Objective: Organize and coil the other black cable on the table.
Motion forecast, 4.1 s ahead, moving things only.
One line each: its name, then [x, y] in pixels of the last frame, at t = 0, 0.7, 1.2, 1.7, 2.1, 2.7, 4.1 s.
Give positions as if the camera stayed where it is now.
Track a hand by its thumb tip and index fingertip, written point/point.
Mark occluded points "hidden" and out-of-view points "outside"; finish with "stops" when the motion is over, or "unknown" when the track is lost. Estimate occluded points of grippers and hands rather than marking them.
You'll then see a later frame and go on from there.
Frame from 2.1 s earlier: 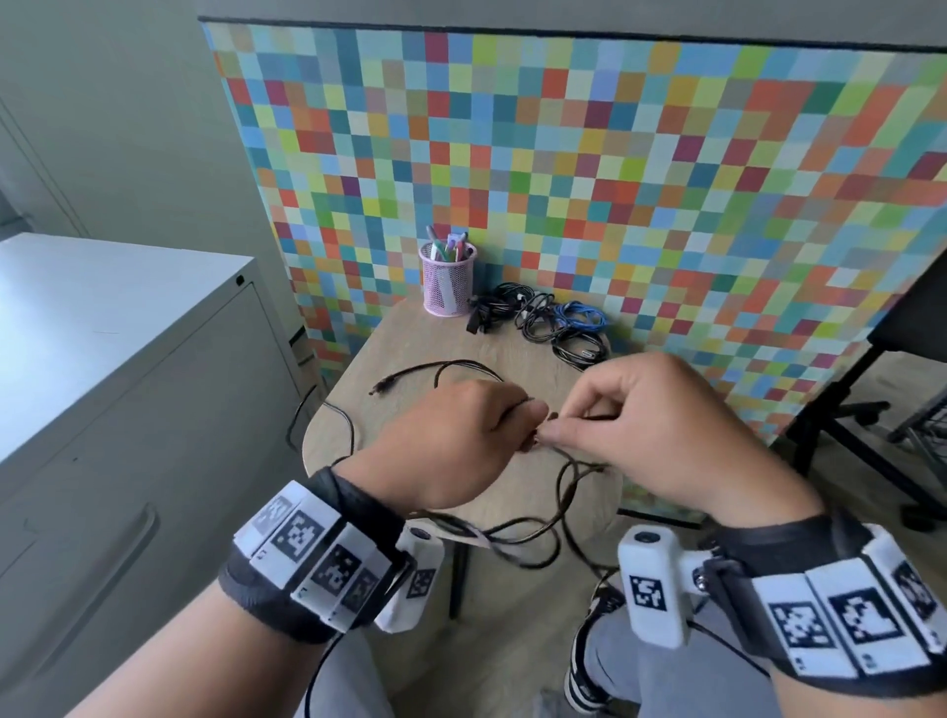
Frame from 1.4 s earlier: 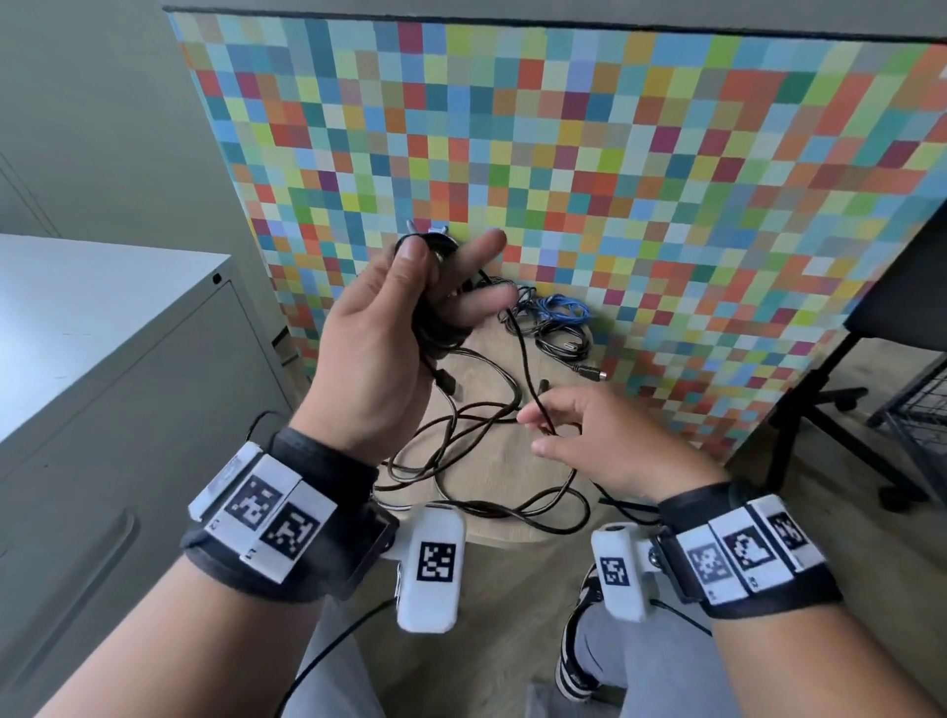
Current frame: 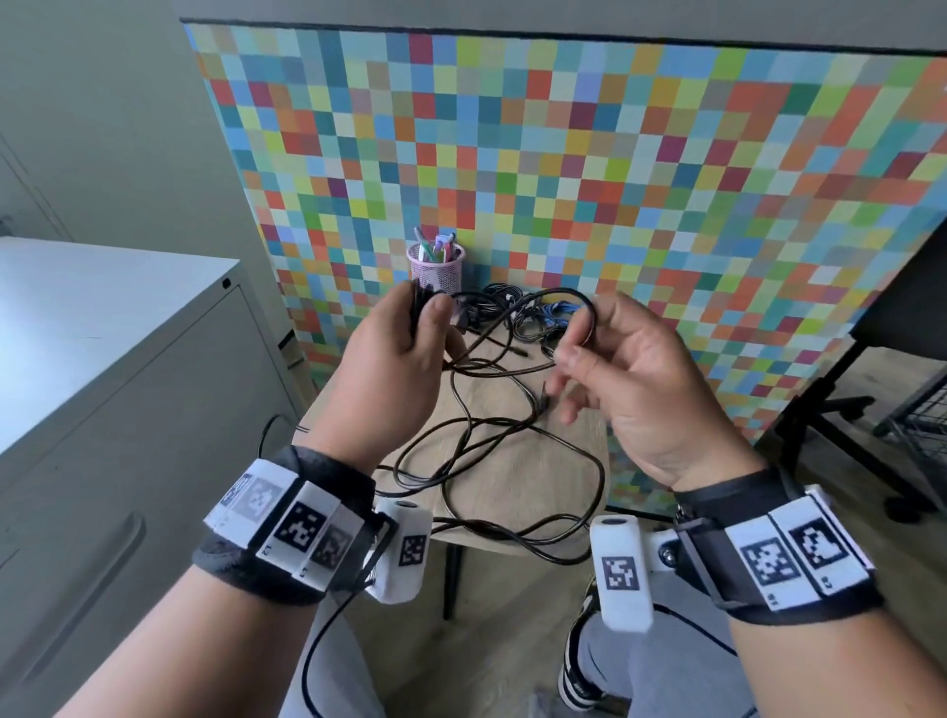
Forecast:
black USB cable: [444, 318] [409, 278] [472, 355] [504, 356] [457, 315] [519, 378] [510, 365]
left hand: [440, 293]/[444, 326] [401, 256]/[406, 309] [443, 281]/[470, 365] [477, 330]/[507, 357] [451, 297]/[476, 328] [493, 319]/[503, 386] [485, 321]/[506, 369]
right hand: [556, 356]/[570, 348] [600, 384]/[575, 310] [556, 305]/[534, 304] [547, 308]/[520, 307] [459, 427]/[463, 444] [559, 327]/[547, 316] [538, 339]/[508, 304]

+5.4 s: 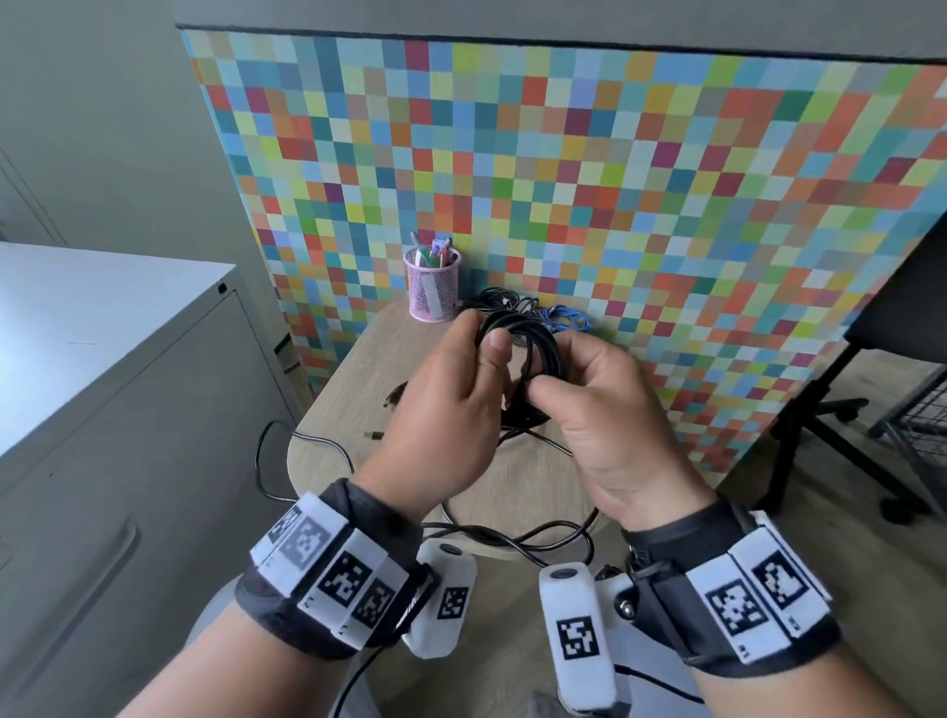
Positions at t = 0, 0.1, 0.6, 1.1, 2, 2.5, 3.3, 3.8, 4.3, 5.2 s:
black USB cable: [524, 363] [524, 362] [509, 363] [485, 339] [530, 346] [516, 341] [509, 316] [535, 339] [539, 340] [529, 307]
left hand: [501, 326]/[492, 364] [508, 330]/[500, 365] [483, 320]/[481, 361] [442, 297]/[451, 342] [497, 324]/[495, 352] [491, 315]/[477, 342] [475, 287]/[488, 319] [516, 319]/[499, 345] [523, 325]/[509, 346] [508, 303]/[496, 307]
right hand: [522, 386]/[513, 369] [515, 366]/[524, 357] [525, 351]/[503, 372] [594, 334]/[574, 334] [524, 379]/[528, 359] [518, 356]/[522, 342] [579, 322]/[537, 324] [529, 380]/[521, 338] [532, 335]/[526, 324] [543, 316]/[533, 348]

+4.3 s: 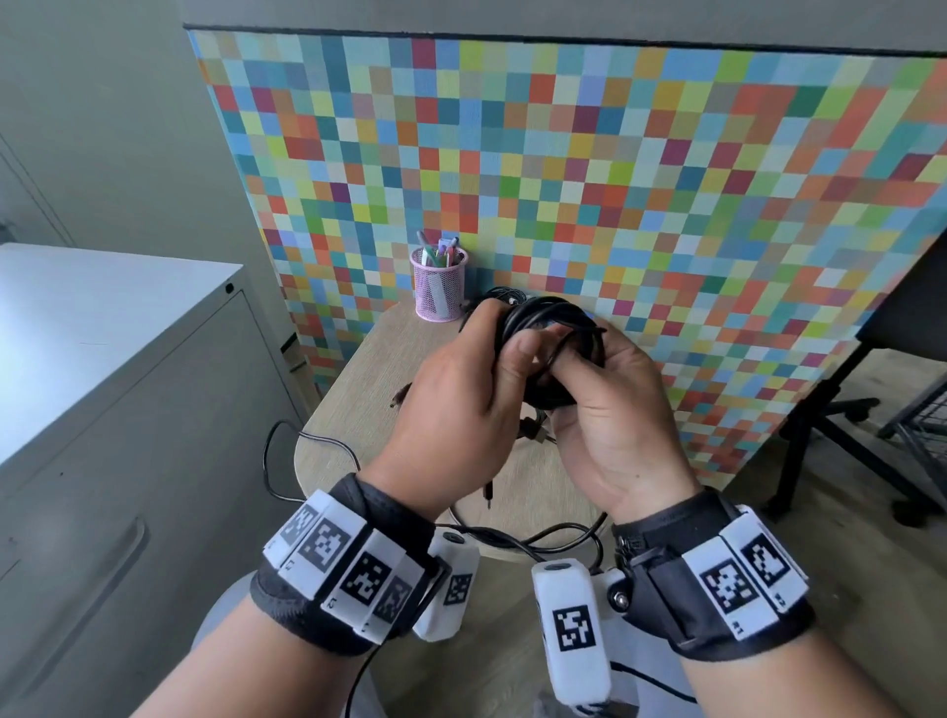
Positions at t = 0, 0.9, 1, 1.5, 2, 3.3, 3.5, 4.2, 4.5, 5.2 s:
black USB cable: [549, 340] [542, 307] [526, 299] [491, 302] [501, 298] [518, 317] [528, 325] [511, 327] [515, 322] [497, 315]
left hand: [534, 326]/[518, 347] [517, 303]/[505, 308] [500, 299]/[487, 309] [460, 290]/[454, 318] [476, 274]/[488, 304] [486, 295]/[486, 329] [498, 302]/[493, 326] [485, 305]/[476, 340] [488, 308]/[480, 339] [465, 292]/[477, 326]
right hand: [541, 335]/[535, 325] [553, 316]/[543, 349] [545, 313]/[515, 347] [538, 336]/[548, 317] [555, 335]/[525, 323] [526, 354]/[540, 312] [517, 338]/[546, 304] [539, 384]/[525, 385] [530, 351]/[530, 386] [565, 351]/[560, 340]

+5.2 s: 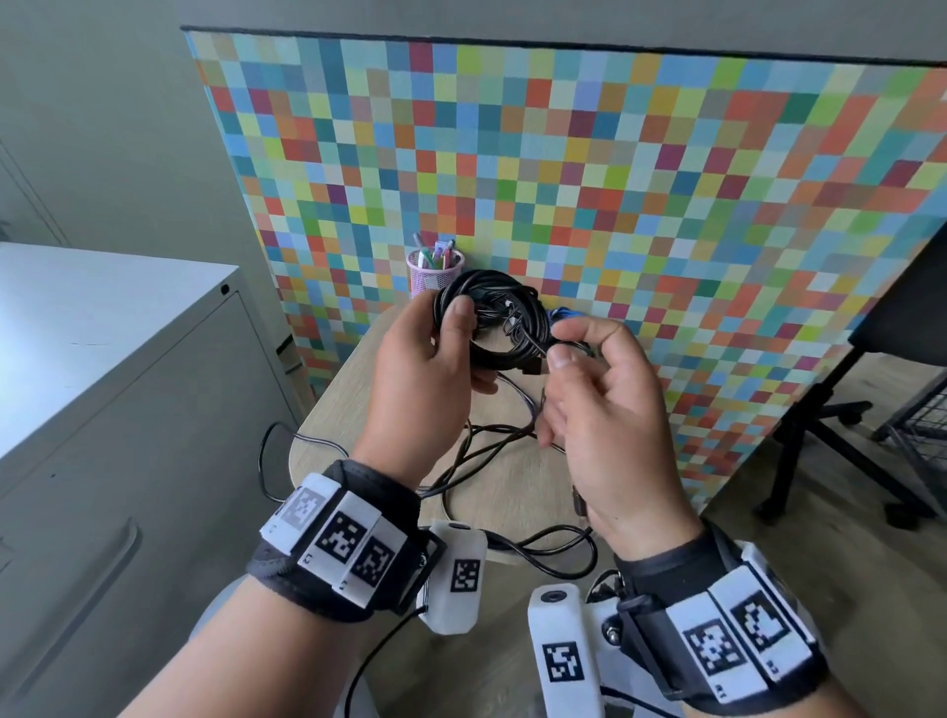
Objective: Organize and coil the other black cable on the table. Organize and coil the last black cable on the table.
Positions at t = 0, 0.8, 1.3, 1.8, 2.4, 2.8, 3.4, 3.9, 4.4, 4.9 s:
black USB cable: [491, 317] [504, 312] [524, 333] [539, 359] [526, 424] [519, 345] [405, 330] stops
long black audio cable: [488, 474] [488, 474] [488, 474] [488, 474] [488, 474] [488, 474] [488, 474] [416, 428] [413, 438] [448, 418]
left hand: [461, 294]/[472, 329] [474, 301]/[485, 345] [486, 316]/[485, 331] [465, 321]/[503, 347] [492, 391]/[477, 425] [430, 456]/[421, 423] [416, 454]/[416, 429] [397, 445]/[395, 442] [389, 417]/[394, 431] [465, 481]/[453, 454]
right hand: [559, 353]/[555, 343] [523, 364]/[510, 343] [521, 364]/[528, 328] [528, 358]/[534, 346] [555, 421]/[567, 408] [555, 337]/[536, 332] [436, 338]/[421, 319] [524, 414]/[527, 394] [558, 368]/[565, 370] [630, 274]/[630, 271]

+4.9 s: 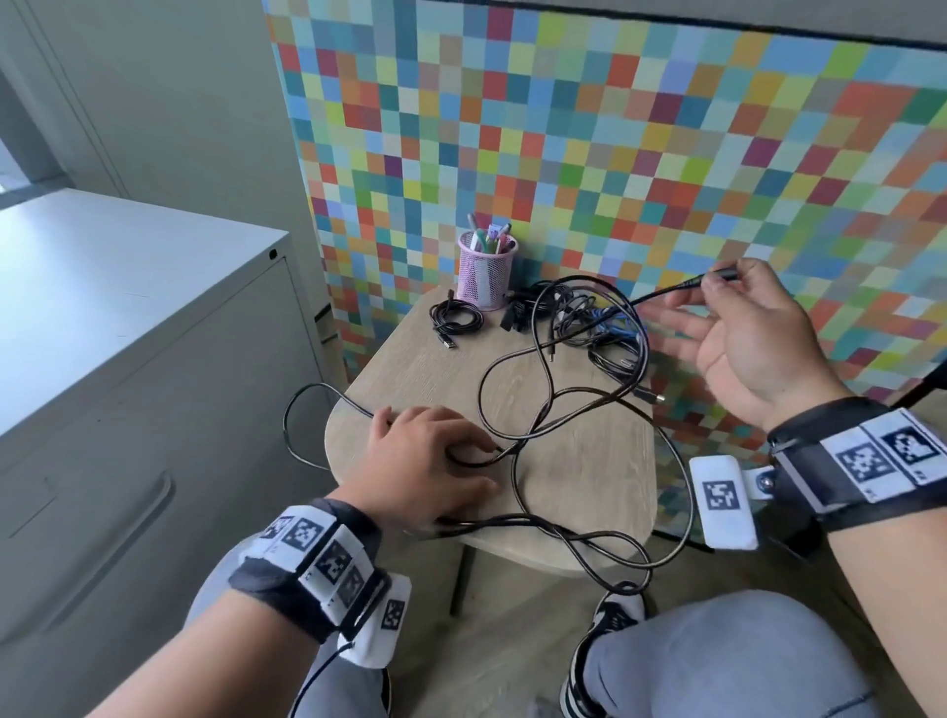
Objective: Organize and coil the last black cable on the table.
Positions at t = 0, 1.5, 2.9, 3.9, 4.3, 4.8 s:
long black audio cable: [540, 422] [583, 407] [565, 447] [548, 369] [551, 391] [577, 391]
left hand: [503, 479]/[491, 448] [457, 266]/[520, 304] [556, 397]/[550, 398] [446, 213]/[457, 226] [489, 223]/[489, 242] [466, 244]/[445, 254]
right hand: [708, 276]/[710, 273] [638, 296]/[588, 329] [577, 395]/[564, 385] [571, 402]/[584, 374] [518, 328]/[527, 286] [579, 262]/[566, 268]

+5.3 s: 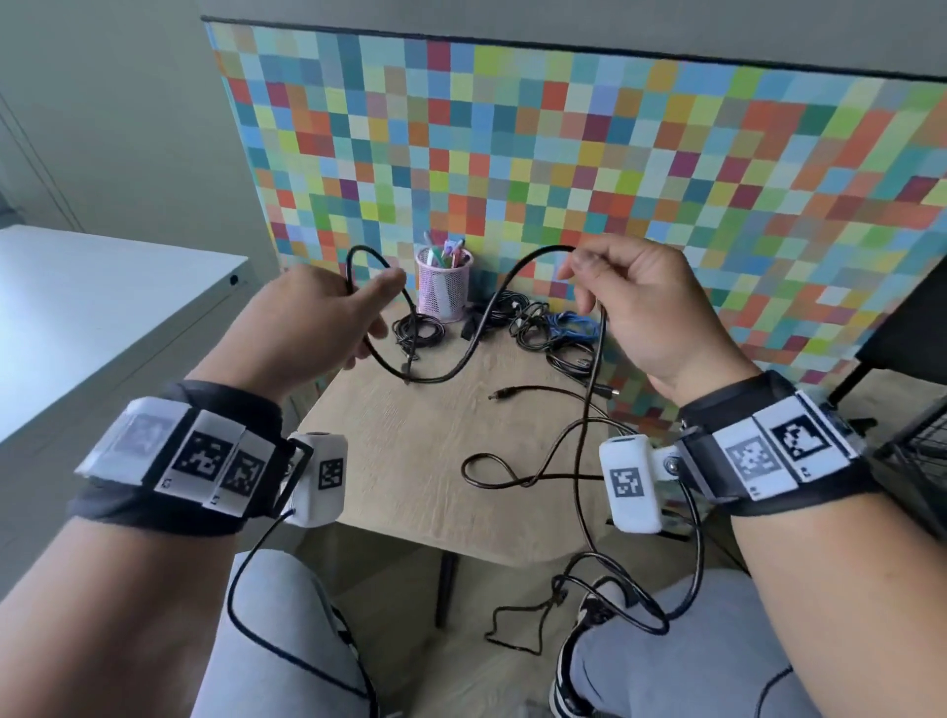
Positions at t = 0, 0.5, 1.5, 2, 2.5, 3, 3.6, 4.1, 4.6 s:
long black audio cable: [562, 400] [542, 371] [503, 387] [493, 390] [491, 418] [433, 428] [418, 408] [455, 425] [480, 432]
left hand: [399, 263]/[386, 331] [572, 466]/[563, 428] [481, 358]/[477, 366] [428, 342]/[428, 360] [479, 361]/[488, 366] [413, 333]/[421, 354] [390, 326]/[379, 347] [431, 345]/[426, 351] [454, 305]/[457, 312]
right hand: [582, 254]/[563, 278] [573, 224]/[554, 254] [519, 386]/[518, 410] [577, 331]/[564, 320] [484, 383]/[478, 402] [512, 406]/[494, 362] [608, 389]/[597, 398] [502, 359]/[487, 383] [584, 386]/[565, 393]

